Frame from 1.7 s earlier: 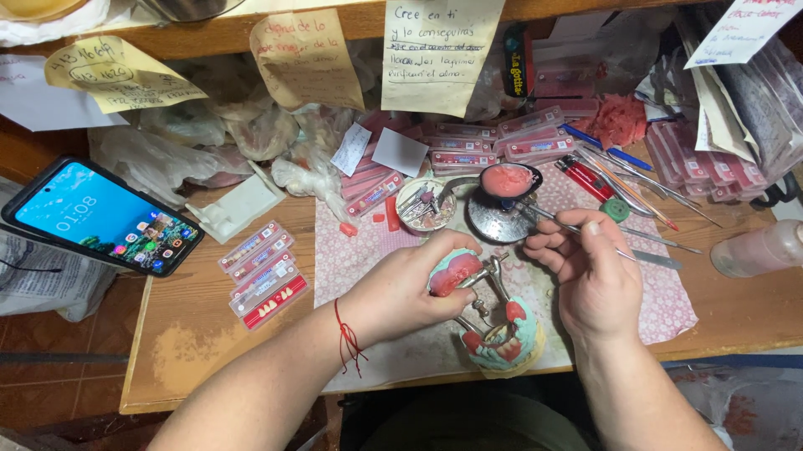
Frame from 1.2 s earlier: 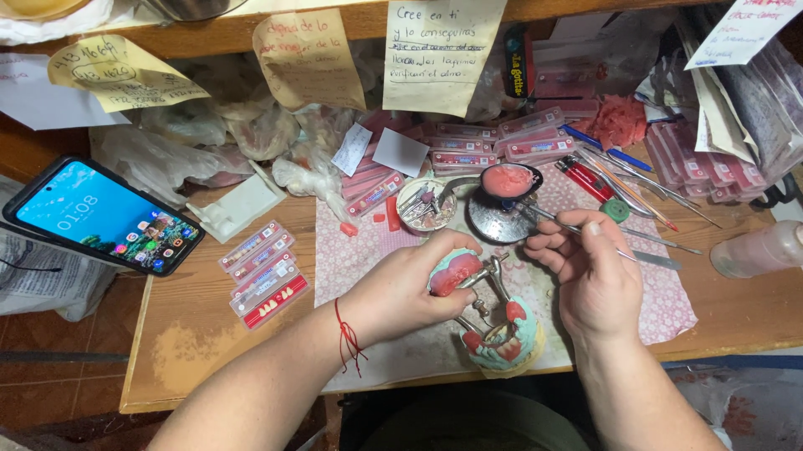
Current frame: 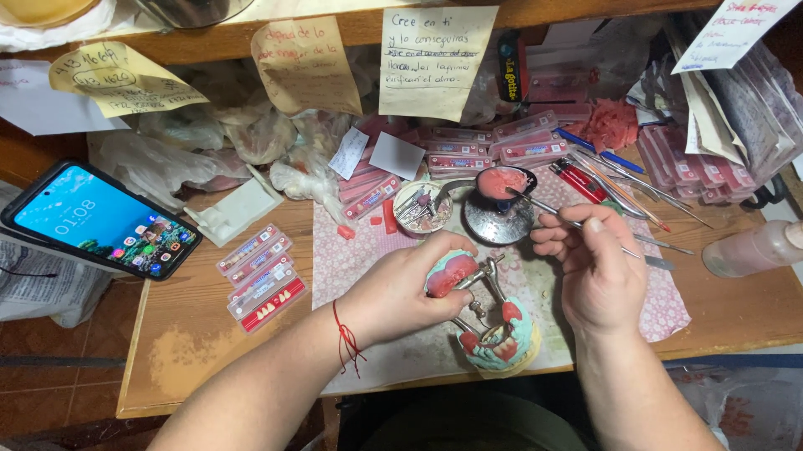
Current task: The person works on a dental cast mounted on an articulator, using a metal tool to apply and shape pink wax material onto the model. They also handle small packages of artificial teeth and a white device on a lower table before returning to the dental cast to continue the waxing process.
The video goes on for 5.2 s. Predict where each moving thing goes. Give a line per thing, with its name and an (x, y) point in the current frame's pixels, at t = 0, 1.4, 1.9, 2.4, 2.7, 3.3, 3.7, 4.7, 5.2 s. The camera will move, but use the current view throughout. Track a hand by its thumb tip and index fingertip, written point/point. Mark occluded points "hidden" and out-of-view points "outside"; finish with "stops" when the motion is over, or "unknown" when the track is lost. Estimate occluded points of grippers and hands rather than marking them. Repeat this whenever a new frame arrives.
metal wax spatula: (581, 227) (581, 231) (581, 233) (580, 235) (581, 234) (597, 239) (579, 227) (574, 223) (545, 274)
right hand: (593, 221)/(567, 212) (587, 222)/(563, 215) (587, 226)/(563, 218) (587, 227)/(563, 219) (587, 227)/(565, 220) (603, 231)/(581, 226) (593, 221)/(568, 215) (584, 221)/(566, 215) (578, 281)/(547, 277)

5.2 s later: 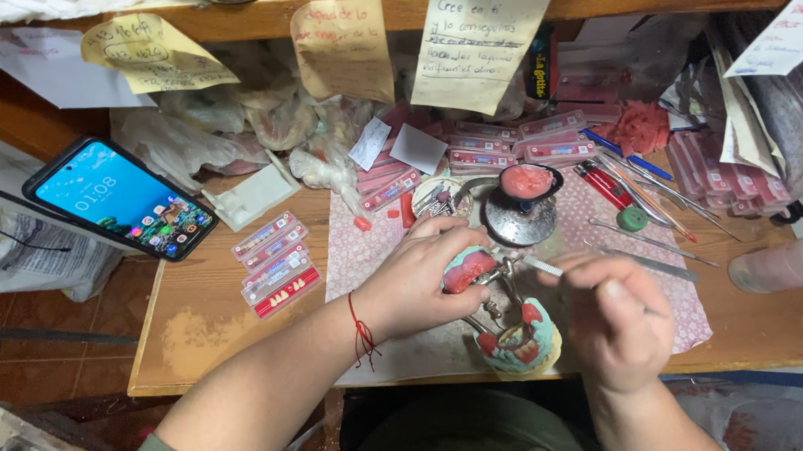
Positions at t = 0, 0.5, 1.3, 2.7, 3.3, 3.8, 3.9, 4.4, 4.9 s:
metal wax spatula: (571, 278) (554, 323) (616, 221) (557, 317) (551, 333) (551, 336) (551, 336) (616, 222) (607, 223)
right hand: (607, 287)/(573, 282) (564, 337)/(535, 322) (639, 213)/(610, 208) (570, 332)/(541, 314) (563, 346)/(533, 331) (559, 343)/(532, 332) (557, 344)/(532, 332) (635, 214)/(610, 208) (626, 217)/(602, 213)

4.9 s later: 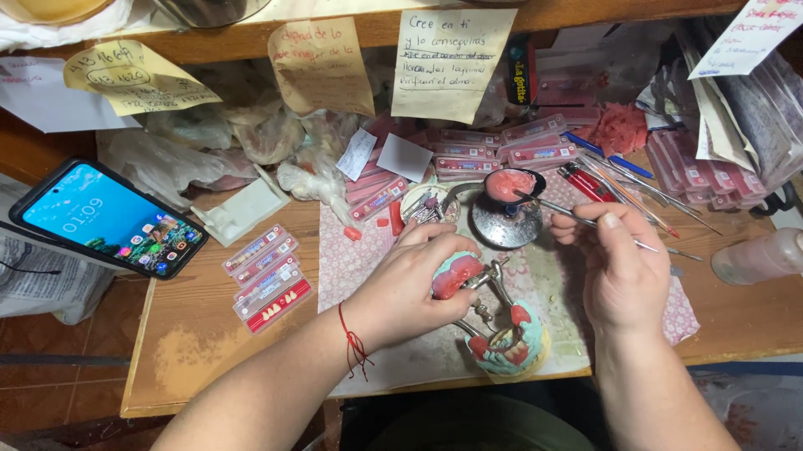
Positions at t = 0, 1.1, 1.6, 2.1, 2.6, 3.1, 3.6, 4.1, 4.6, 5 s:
dental cast on metal articulator: (488, 309) (482, 311) (482, 310) (482, 310) (483, 310) (486, 309) (487, 311) (481, 311) (468, 313) (467, 315)
metal wax spatula: (588, 222) (538, 314) (535, 322) (539, 328) (535, 325) (615, 221) (619, 223) (586, 256) (572, 256) (572, 256)
left hand: (469, 297)/(473, 256) (468, 300)/(471, 256) (465, 297)/(471, 255) (466, 296)/(472, 255) (468, 296)/(472, 256) (469, 296)/(472, 256) (465, 295)/(473, 254) (459, 286)/(467, 255) (442, 290)/(471, 256) (441, 292)/(472, 256)
right hand: (606, 215)/(583, 212) (556, 327)/(527, 315) (548, 336)/(522, 319) (550, 340)/(522, 324) (546, 339)/(519, 320) (626, 219)/(611, 209) (628, 221)/(610, 218) (587, 260)/(582, 248) (562, 306)/(551, 299) (554, 307)/(544, 289)

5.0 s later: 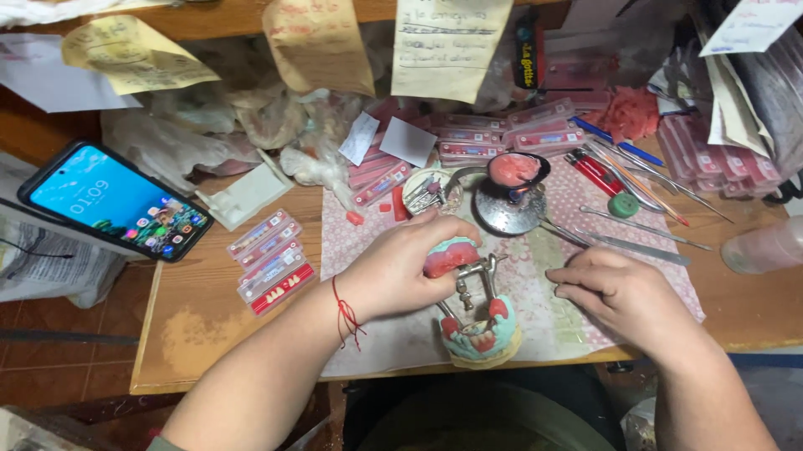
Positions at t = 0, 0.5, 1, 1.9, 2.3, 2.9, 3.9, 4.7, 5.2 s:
small artificial tooth: hidden hidden hidden hidden (535, 269) hidden hidden hidden (474, 265)
left hand: (443, 276)/(476, 240) (449, 276)/(475, 238) (443, 280)/(477, 244) (443, 280)/(478, 246) (444, 281)/(478, 246) (447, 284)/(479, 245) (458, 290)/(482, 249) (461, 286)/(481, 253) (457, 293)/(483, 247)
right hand: (559, 293)/(549, 275) (567, 270)/(565, 269) (552, 267)/(554, 254) (548, 271)/(545, 266) (542, 273)/(545, 259) (534, 282)/(531, 270) (481, 294)/(468, 282) (472, 292)/(472, 272) (480, 290)/(497, 261)

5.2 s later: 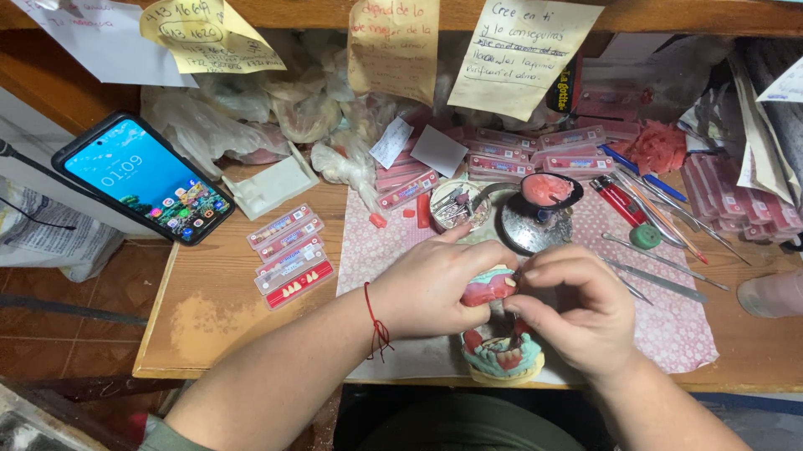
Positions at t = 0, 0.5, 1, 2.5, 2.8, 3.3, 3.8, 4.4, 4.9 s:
right hand: (509, 307)/(530, 280) (516, 298)/(513, 279) (517, 290)/(508, 276) (498, 310)/(507, 288) (510, 309)/(500, 295) (505, 313)/(500, 300) (501, 307)/(507, 289) (508, 307)/(506, 290) (511, 310)/(502, 294)

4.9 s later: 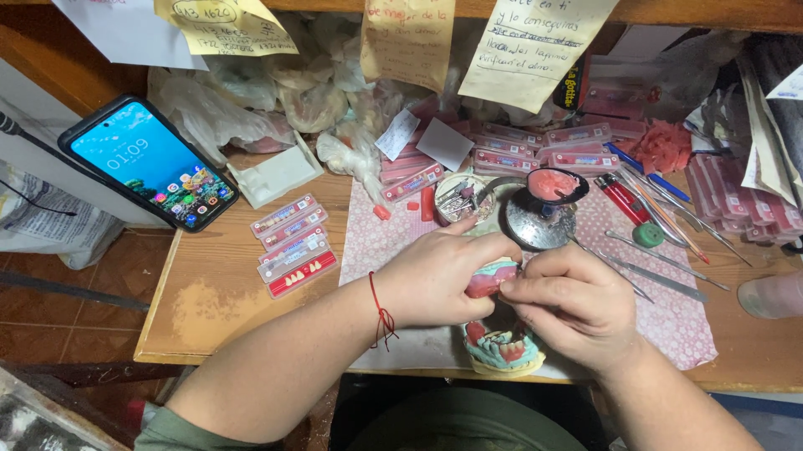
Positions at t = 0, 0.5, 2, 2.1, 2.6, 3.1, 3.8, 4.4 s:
dental cast on metal articulator: (499, 314) (499, 314) (513, 320) (514, 323) (517, 333) (516, 331) (513, 325) (514, 319)
small artificial tooth: hidden hidden (526, 311) (526, 317) (530, 333) (529, 333) (525, 319) hidden
left hand: (485, 300)/(513, 261) (482, 300)/(511, 259) (517, 323)/(531, 264) (513, 328)/(530, 270) (522, 336)/(544, 288) (520, 333)/(542, 289) (516, 315)/(533, 276) (517, 287)/(540, 260)
right hand: (515, 303)/(507, 287) (508, 293)/(503, 292) (514, 380)/(541, 280) (514, 379)/(541, 285) (506, 378)/(547, 299) (503, 376)/(547, 301) (511, 380)/(543, 350) (525, 302)/(528, 290)

